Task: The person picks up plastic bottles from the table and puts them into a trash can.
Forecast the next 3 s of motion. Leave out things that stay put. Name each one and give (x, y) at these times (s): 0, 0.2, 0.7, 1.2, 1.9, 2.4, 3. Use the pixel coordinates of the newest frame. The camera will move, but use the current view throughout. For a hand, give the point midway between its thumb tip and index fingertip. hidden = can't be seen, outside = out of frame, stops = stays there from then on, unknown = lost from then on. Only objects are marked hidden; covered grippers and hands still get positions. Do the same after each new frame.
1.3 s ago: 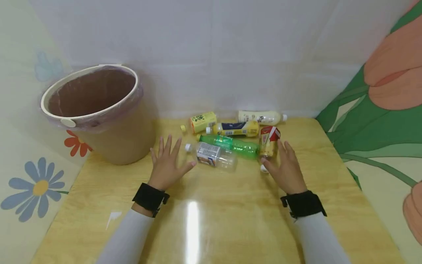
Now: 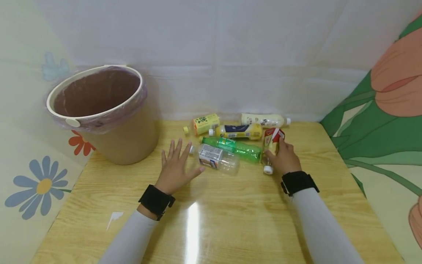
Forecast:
red and gold labelled bottle: (272, 146) (272, 145) (258, 142) (216, 164) (179, 140) (68, 66) hidden
left hand: (205, 156) (205, 156) (216, 154) (222, 159) (185, 132) (71, 60) unknown
right hand: (283, 143) (283, 143) (271, 148) (233, 174) (234, 170) (239, 164) unknown

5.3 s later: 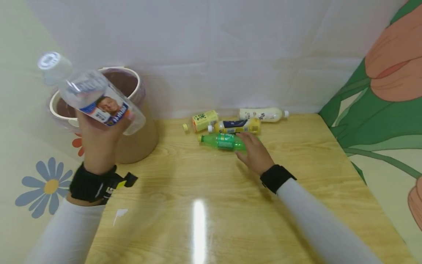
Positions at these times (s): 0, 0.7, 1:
clear water bottle with portrait label: (98, 98) (42, 76) (54, 78)
left hand: (120, 103) (57, 80) (65, 78)

